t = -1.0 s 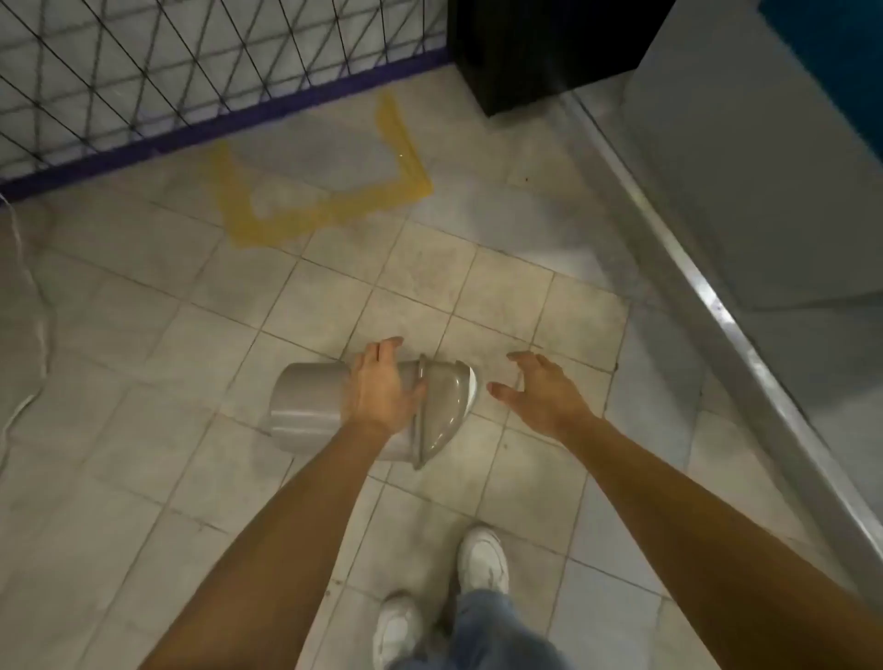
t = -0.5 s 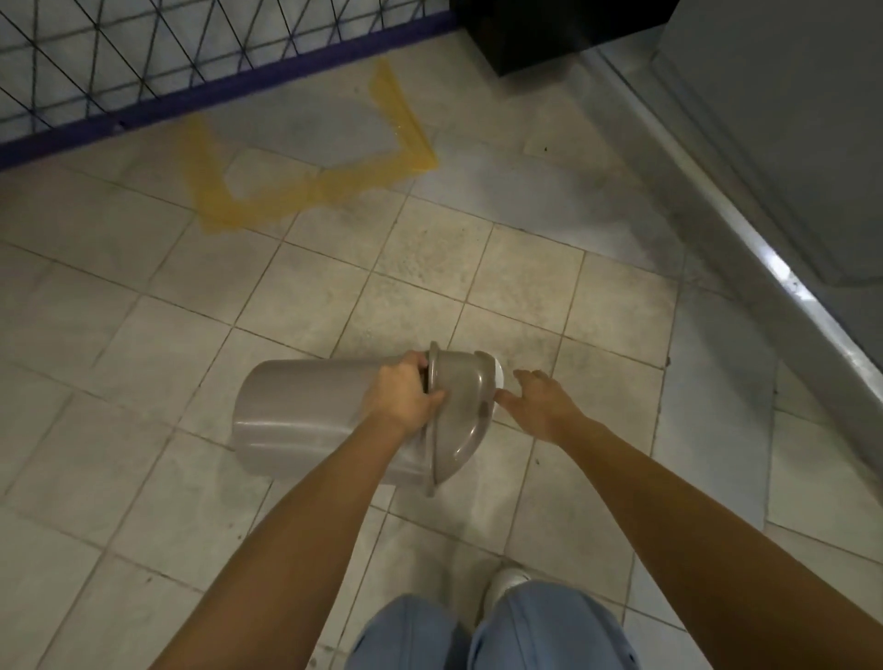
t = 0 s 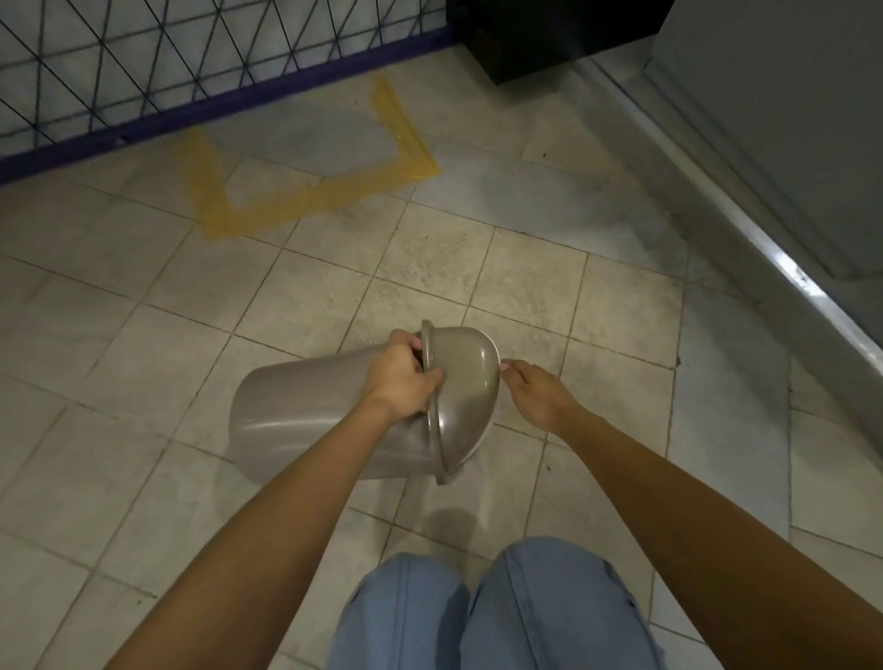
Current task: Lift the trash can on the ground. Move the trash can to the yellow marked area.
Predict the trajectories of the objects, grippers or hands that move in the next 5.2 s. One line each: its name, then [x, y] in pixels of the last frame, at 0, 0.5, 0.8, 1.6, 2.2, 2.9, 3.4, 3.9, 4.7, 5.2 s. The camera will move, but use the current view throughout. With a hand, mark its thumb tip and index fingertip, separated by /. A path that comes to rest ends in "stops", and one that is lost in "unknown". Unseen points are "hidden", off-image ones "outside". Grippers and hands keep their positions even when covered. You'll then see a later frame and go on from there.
beige trash can with white swing lid: [370, 412] [411, 365] [409, 355] [395, 332] [376, 338] [348, 321] [345, 256] [328, 196] [294, 137] [292, 113]
left hand: [439, 371]/[421, 350] [400, 310]/[387, 293] [368, 302]/[362, 288] [308, 318]/[310, 296] [297, 341]/[283, 290] [341, 391]/[266, 275] [339, 324]/[271, 230] [324, 269]/[254, 190] [291, 203]/[223, 140] [280, 170]/[222, 129]
right hand: [502, 364]/[501, 361] [512, 365]/[527, 346] [513, 355]/[510, 329] [472, 335]/[482, 274] [436, 390]/[466, 277] [408, 375]/[427, 250] [404, 311]/[410, 197] [385, 254]/[388, 151] [353, 192]/[358, 95] [345, 161]/[350, 99]

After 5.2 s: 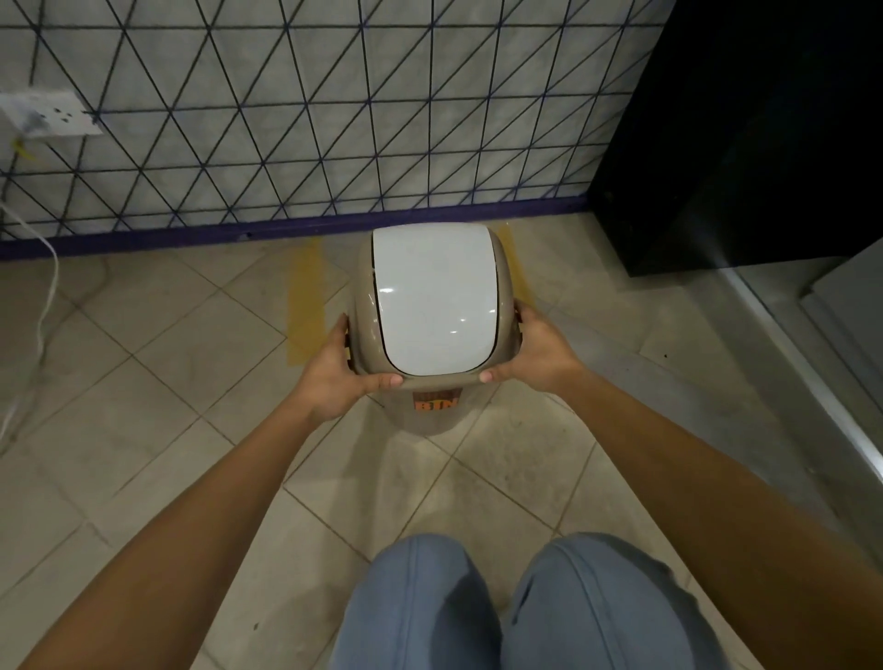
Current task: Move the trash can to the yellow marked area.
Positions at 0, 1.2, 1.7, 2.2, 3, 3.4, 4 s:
beige trash can with white swing lid: [436, 321] [412, 229] [400, 208] [402, 188] [402, 158] stops
left hand: [404, 378]/[354, 307] [386, 268]/[348, 222] [373, 243]/[340, 202] [381, 226]/[342, 182] [380, 188]/[345, 152] stops
right hand: [478, 384]/[497, 306] [446, 273]/[465, 222] [434, 254]/[454, 210] [435, 226]/[456, 184] [434, 189]/[452, 160] stops

